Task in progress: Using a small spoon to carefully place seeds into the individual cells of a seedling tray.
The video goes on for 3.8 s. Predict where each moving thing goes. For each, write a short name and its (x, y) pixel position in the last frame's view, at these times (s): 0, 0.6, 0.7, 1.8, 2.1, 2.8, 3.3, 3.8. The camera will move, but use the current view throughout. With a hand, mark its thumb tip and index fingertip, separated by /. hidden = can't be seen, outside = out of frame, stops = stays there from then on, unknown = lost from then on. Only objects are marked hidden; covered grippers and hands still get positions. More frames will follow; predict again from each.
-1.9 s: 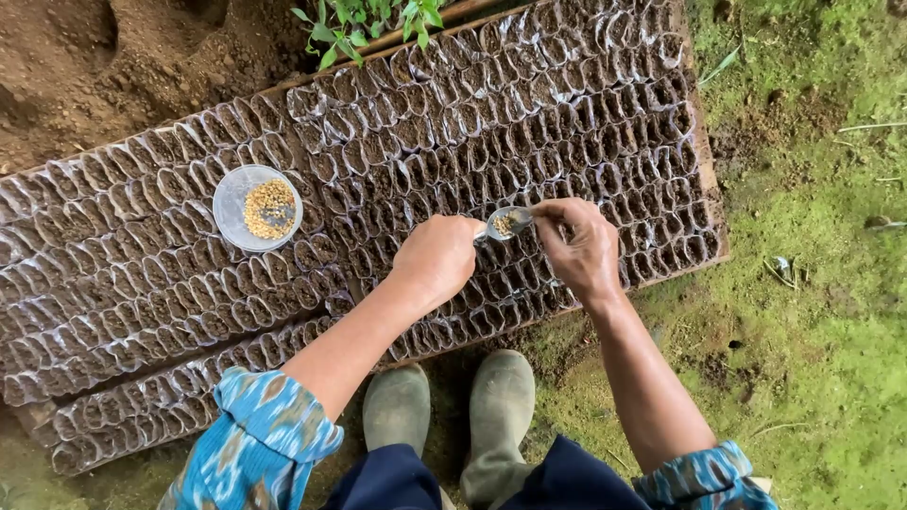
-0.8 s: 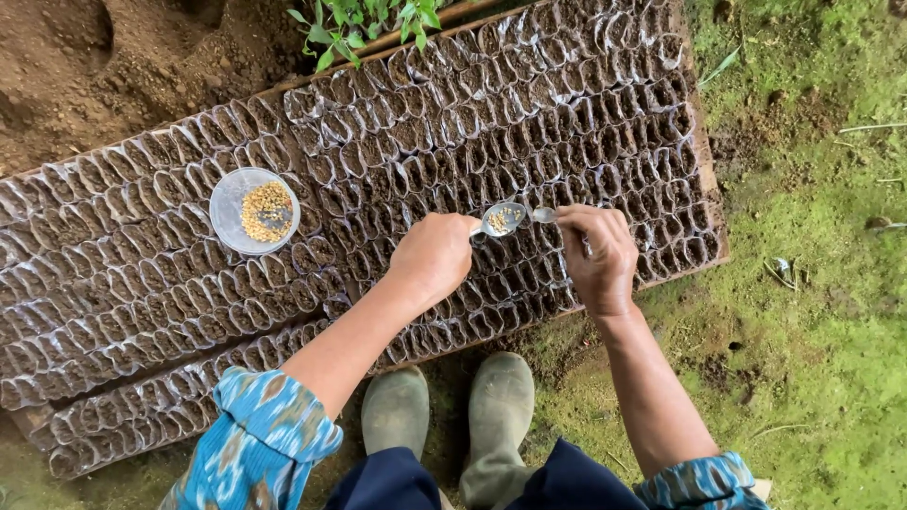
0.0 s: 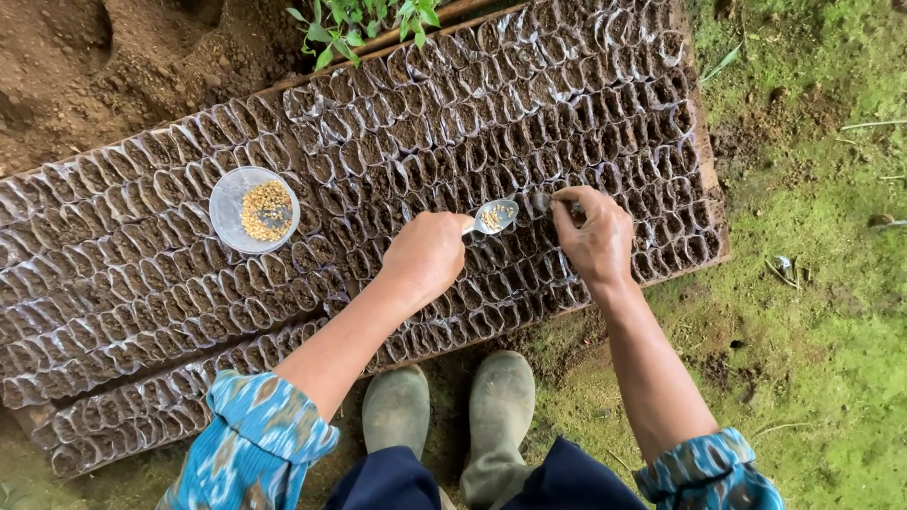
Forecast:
large silver spoon: (490, 218) (488, 219) (489, 220) (504, 220) (507, 219) (498, 220) (509, 206) (487, 218)
small muddy spoon: (547, 200) (568, 196) (569, 203) (553, 203) (541, 209) (550, 203) (579, 199) (675, 188)
left hand: (453, 248)/(466, 237) (449, 247)/(463, 237) (451, 246)/(465, 237) (467, 248)/(482, 238) (471, 248)/(486, 238) (463, 250)/(477, 238) (471, 237)/(484, 221) (447, 248)/(466, 229)
right hand: (559, 208)/(557, 200) (586, 208)/(585, 198) (583, 215)/(583, 205) (571, 211)/(569, 204) (560, 212)/(560, 205) (567, 210)/(566, 201) (595, 210)/(589, 199) (671, 212)/(659, 202)

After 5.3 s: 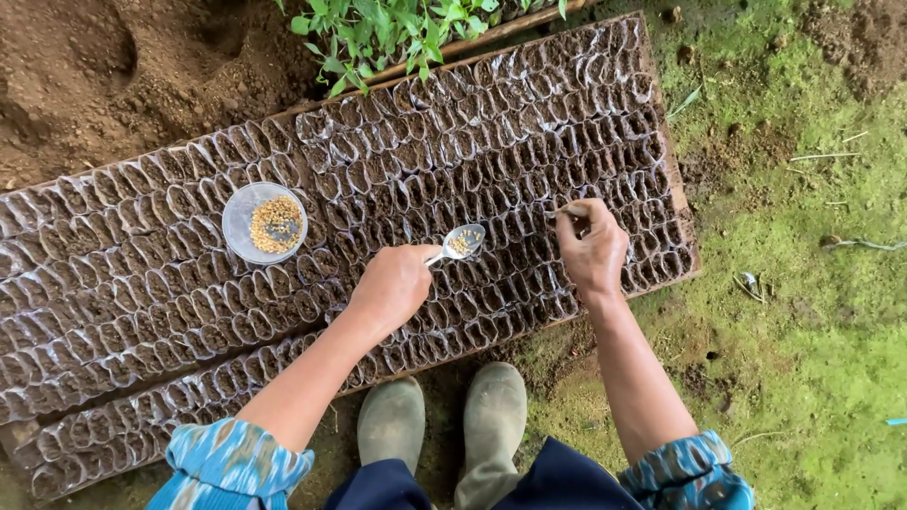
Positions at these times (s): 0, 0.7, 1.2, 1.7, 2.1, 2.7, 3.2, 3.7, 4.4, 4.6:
large silver spoon: (458, 245) (453, 245) (452, 245) (452, 246) (448, 245) (454, 236) (476, 233) (504, 242) (523, 240) (523, 237)
small muddy spoon: (560, 213) (559, 216) (538, 221) (538, 219) (585, 229) (630, 259) (663, 281) (620, 232) (568, 238) (561, 230)
left hand: (419, 277)/(442, 258) (414, 275)/(439, 257) (416, 275)/(437, 260) (414, 274)/(436, 256) (415, 272)/(435, 258) (429, 259)/(444, 250) (449, 254)/(465, 244) (474, 267)/(490, 254) (489, 267)/(505, 253) (490, 266)/(503, 252)
right hand: (565, 214)/(567, 209) (563, 222)/(565, 217) (541, 227)/(543, 222) (539, 225)/(540, 219) (585, 239)/(588, 233) (627, 373)/(627, 367) (665, 302)/(654, 291) (624, 245)/(617, 215) (583, 250)/(580, 240) (576, 244)/(574, 234)

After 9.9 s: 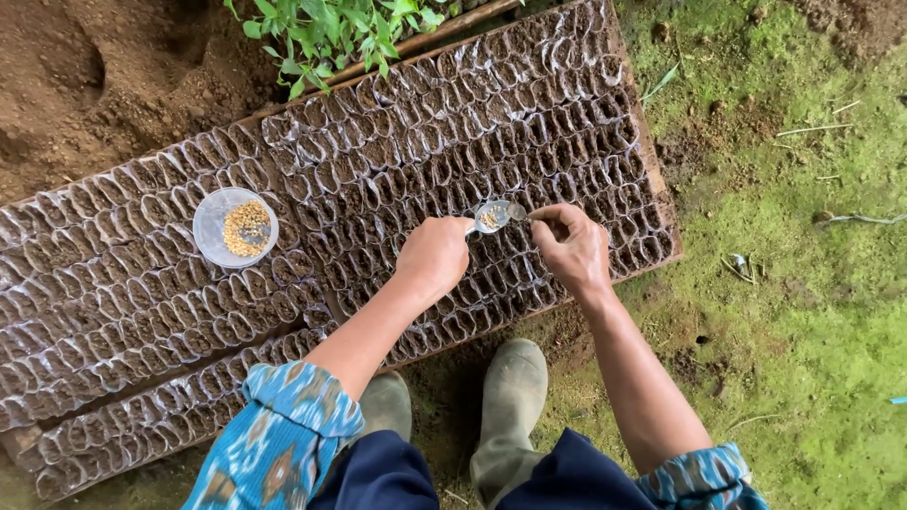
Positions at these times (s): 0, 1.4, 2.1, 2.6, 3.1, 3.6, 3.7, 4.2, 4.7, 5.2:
small muddy spoon: (520, 214) (528, 207) (540, 206) (543, 207) (536, 209) (533, 209) (530, 208) (531, 207) (534, 208) (577, 194)
right hand: (539, 228)/(532, 221) (544, 222)/(541, 214) (559, 215)/(552, 208) (567, 213)/(557, 206) (552, 211)/(542, 206) (548, 214)/(539, 210) (545, 212)/(535, 207) (545, 212)/(534, 209) (546, 213)/(536, 208) (600, 205)/(593, 196)

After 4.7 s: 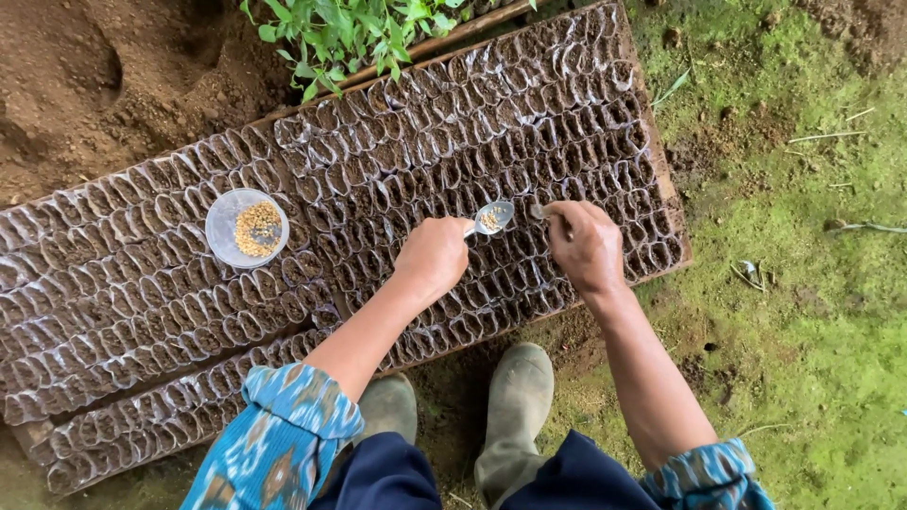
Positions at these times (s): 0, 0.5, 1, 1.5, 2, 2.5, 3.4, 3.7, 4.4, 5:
large silver spoon: (489, 220) (508, 222) (516, 219) (519, 218) (517, 217) (510, 218) (508, 219) (510, 219) (511, 218) (500, 216)
small muddy spoon: (541, 213) (585, 198) (546, 212) (542, 210) (549, 209) (550, 205) (551, 209) stops
left hand: (459, 250)/(469, 236) (479, 248)/(489, 236) (483, 248)/(494, 239) (487, 247)/(497, 235) (487, 248)/(495, 237) (480, 247)/(490, 235) (480, 249)/(488, 237) (480, 248)/(490, 238) (480, 248)/(492, 238) (468, 244)/(478, 233)
right hand: (554, 217)/(544, 213) (608, 210)/(601, 201) (562, 226)/(558, 217) (560, 222)/(556, 213) (568, 222)/(564, 213) (567, 218)/(562, 209) (566, 220)/(561, 215) stops

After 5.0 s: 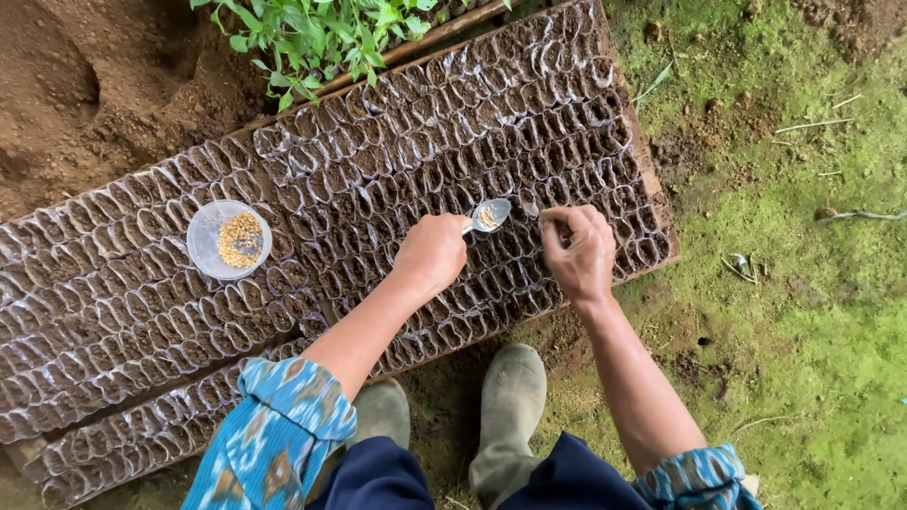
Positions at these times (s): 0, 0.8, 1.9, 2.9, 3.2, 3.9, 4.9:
large silver spoon: (486, 217) (485, 216) (480, 216) (464, 215) (459, 220) (449, 225) (478, 197)
small muddy spoon: (534, 211) (546, 206) (525, 213) (539, 207) (533, 215) (524, 211) (557, 203)
left hand: (455, 246)/(466, 234) (453, 248)/(465, 235) (449, 245)/(461, 231) (428, 242)/(447, 228) (426, 250)/(444, 234) (417, 252)/(434, 235) (439, 220)/(459, 204)
right hand: (552, 223)/(545, 216) (562, 216)/(555, 209) (544, 226)/(538, 220) (553, 218)/(547, 211) (547, 225)/(540, 220) (539, 223)/(533, 216) (571, 216)/(567, 207)

